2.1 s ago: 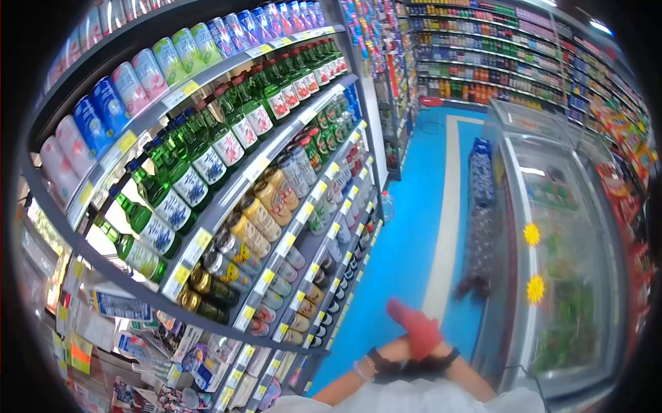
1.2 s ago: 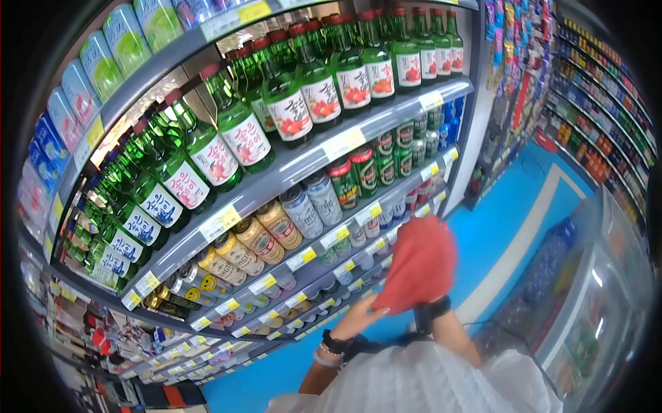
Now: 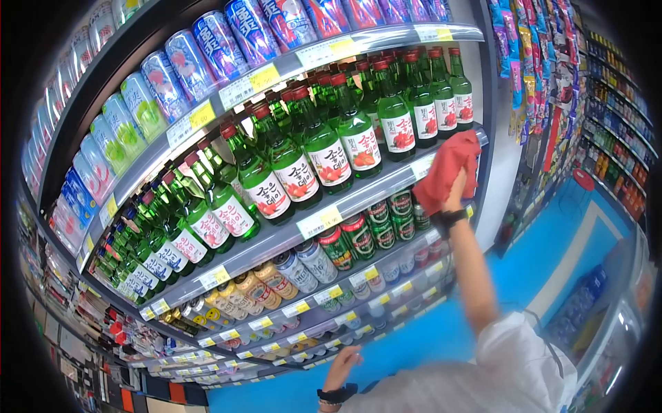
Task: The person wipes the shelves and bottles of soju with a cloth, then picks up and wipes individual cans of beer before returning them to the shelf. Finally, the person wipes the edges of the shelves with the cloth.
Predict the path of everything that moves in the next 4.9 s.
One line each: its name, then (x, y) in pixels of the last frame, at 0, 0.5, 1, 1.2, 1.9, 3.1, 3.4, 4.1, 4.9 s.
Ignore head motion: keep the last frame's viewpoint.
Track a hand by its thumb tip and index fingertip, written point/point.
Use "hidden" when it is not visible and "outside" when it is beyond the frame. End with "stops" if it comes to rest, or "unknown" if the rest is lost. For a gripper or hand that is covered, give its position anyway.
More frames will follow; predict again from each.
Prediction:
red cloth: (449, 170) (464, 164) (332, 246) (243, 289) (161, 317) (202, 371) (213, 350) (216, 343) (211, 341)
left hand: (357, 355)/(361, 349) (355, 358)/(360, 355) (305, 372)/(313, 369) (262, 381)/(268, 377) (231, 400)/(234, 396) (199, 375)/(205, 366) (211, 357)/(222, 354) stops
right hand: (453, 162)/(448, 155) (460, 162)/(454, 154) (337, 255)/(324, 251) (230, 307)/(228, 294) (161, 334)/(158, 327) (194, 379)/(190, 367) (202, 360)/(201, 351) (211, 357)/(205, 346) (205, 351)/(204, 343)

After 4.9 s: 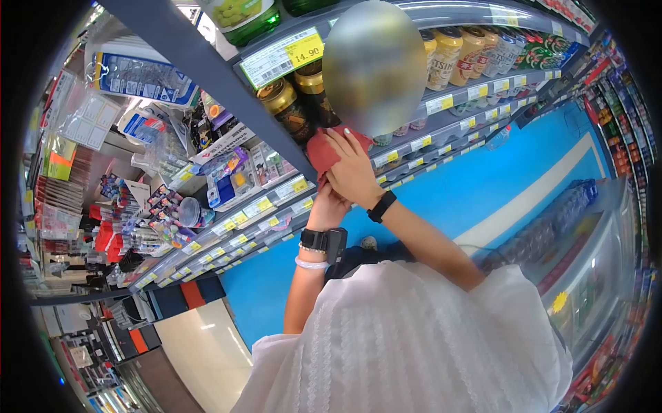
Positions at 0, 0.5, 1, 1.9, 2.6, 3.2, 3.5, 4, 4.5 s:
red cloth: (333, 151) (381, 147) (337, 130) (380, 144) (447, 131) (462, 133) (457, 150) (452, 157) (464, 182)
left hand: (333, 178)/(343, 170) (375, 167)/(382, 161) (343, 168)/(348, 155) (361, 186)/(364, 174) (427, 158)/(416, 122) (436, 136)/(433, 119) (445, 132)/(442, 134) (436, 125)/(442, 125) (456, 187)/(456, 170)
right hand: (331, 170)/(327, 155) (383, 153)/(381, 128) (336, 144)/(330, 111) (399, 136)/(398, 116) (447, 139)/(448, 105) (457, 136)/(458, 124) (463, 138)/(463, 130) (468, 161)/(473, 148) (471, 165)/(470, 164)

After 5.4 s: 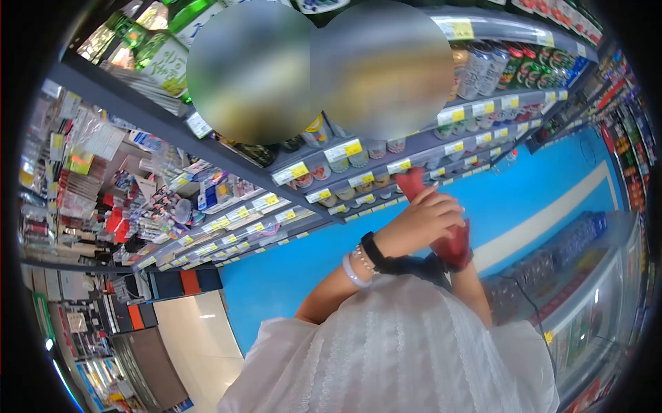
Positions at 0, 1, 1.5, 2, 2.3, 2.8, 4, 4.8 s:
red cloth: (443, 229) (339, 209) (374, 213) (400, 207) (384, 212) (371, 202) (381, 224) (398, 206)
black beer can with gold top: hidden (279, 127) (279, 127) (277, 129) (275, 136) (312, 201) (347, 195) (257, 141)
left hand: (449, 239)/(456, 229) (251, 144)/(229, 128) (282, 120)/(264, 98) (281, 132)/(265, 98) (276, 147)/(265, 112) (330, 210)/(307, 177) (353, 187)/(344, 178) (266, 128)/(247, 112)
right hand: (428, 225)/(427, 203) (318, 211)/(300, 196) (355, 208)/(342, 199) (383, 202)/(383, 189) (369, 215)/(358, 180) (372, 198)/(363, 167) (365, 224)/(362, 210) (383, 232)/(381, 205)

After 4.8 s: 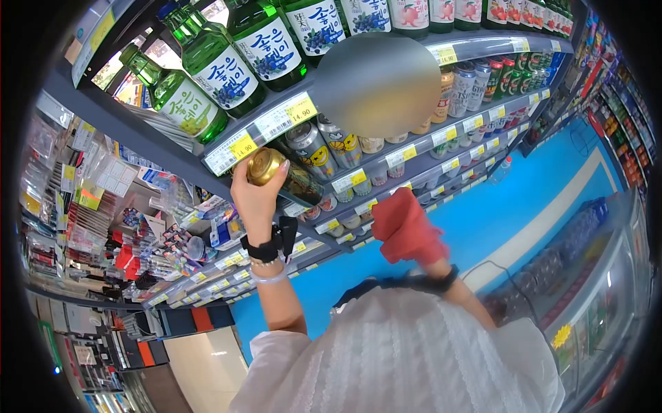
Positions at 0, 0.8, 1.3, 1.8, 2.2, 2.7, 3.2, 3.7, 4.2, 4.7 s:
red cloth: (405, 227) (408, 225) (408, 225) (407, 225) (410, 224) (412, 228) (400, 249) (409, 266) (435, 223) (408, 241)
silver can with yellow pineapple face: (311, 151) (311, 151) (311, 151) (313, 151) (315, 151) (324, 180) (365, 232) (375, 242) (405, 224) (379, 203)
left hand: (280, 165)/(260, 150) (286, 167)/(274, 137) (276, 170)/(268, 141) (316, 150)/(294, 124) (321, 150)/(296, 125) (333, 179)/(299, 164) (387, 237)/(352, 214) (379, 242)/(355, 216) (413, 238)/(382, 210) (382, 211)/(357, 187)
right hand: (394, 253)/(389, 228) (396, 252)/(392, 226) (397, 253)/(394, 228) (400, 252)/(398, 227) (402, 248)/(401, 223) (393, 213)/(402, 180) (355, 266)/(363, 205) (394, 265)/(384, 238) (423, 214)/(410, 200) (401, 238)/(398, 225)

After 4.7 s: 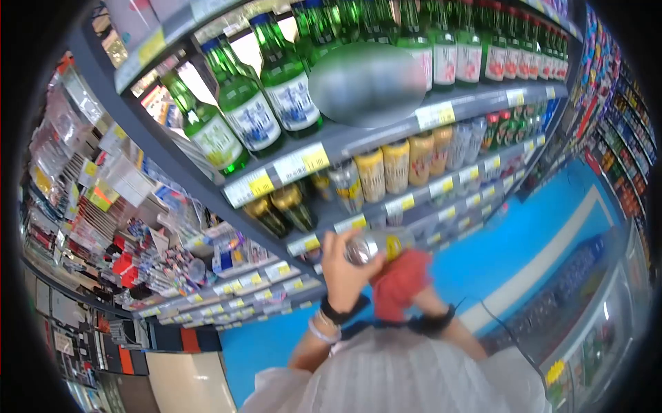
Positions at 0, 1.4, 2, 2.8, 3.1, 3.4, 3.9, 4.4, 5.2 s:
red cloth: (401, 283) (409, 268) (405, 246) (395, 245) (416, 259) (425, 289) (412, 272) (414, 256) (420, 257)
silver can with yellow pineapple face: (376, 247) (324, 196) (331, 193) (344, 187) stops
silver can with yellow pineapple face: (346, 186) (346, 186) (351, 194) (371, 227) (392, 249) (403, 262) (395, 244) (377, 215) (370, 190)
left hand: (379, 253)/(359, 231) (325, 193)/(312, 164) (359, 181)/(338, 155) (384, 233)/(367, 212) (401, 259)/(392, 234) (406, 273)/(403, 242) (398, 251)/(388, 228) (361, 209)/(352, 185) (361, 178)/(349, 154)
right hand: (395, 280)/(393, 267) (410, 278)/(409, 260) (400, 261)/(398, 243) (365, 255)/(372, 226) (393, 268)/(395, 221) (412, 286)/(399, 252) (412, 261)/(403, 249) (413, 254)/(408, 245) (426, 251)/(418, 239)

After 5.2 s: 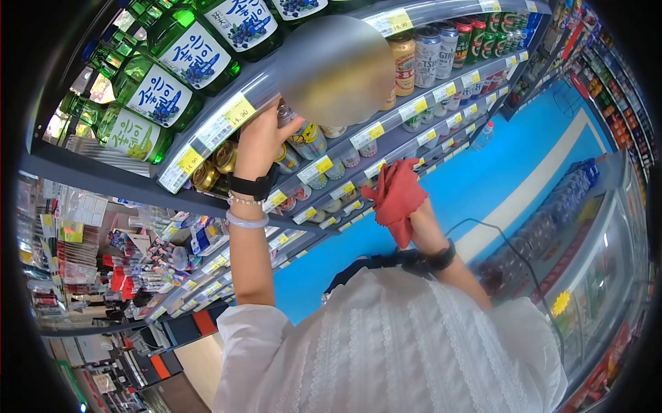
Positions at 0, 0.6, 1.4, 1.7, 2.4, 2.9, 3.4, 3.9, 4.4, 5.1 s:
red cloth: (396, 198) (398, 199) (397, 196) (404, 211) (417, 198) (417, 201) (408, 253) (403, 235) (410, 206) (425, 209)
silver can with yellow pineapple face: (304, 133) (304, 132) (301, 122) stops
yellow and cream Tsingtao can: (332, 128) (332, 128) (327, 117) (328, 117) (338, 123) (388, 181) (385, 201) (405, 184) (362, 146) (337, 122)
left hand: (306, 118)/(287, 93) (302, 117)/(286, 90) (331, 95)/(312, 65) (335, 97)/(316, 71) (354, 113)/(323, 93) (414, 191)/(387, 162) (392, 178)/(373, 152) (426, 192)/(399, 155) (376, 153)/(340, 117) (348, 108)/(323, 78)
right hand: (401, 191)/(391, 176) (399, 195)/(394, 177) (392, 225)/(395, 192) (408, 225)/(402, 202) (401, 209)/(404, 185) (379, 213)/(397, 156) (395, 224)/(379, 201) (409, 199)/(394, 192) (418, 188)/(405, 182) (438, 187)/(427, 178)

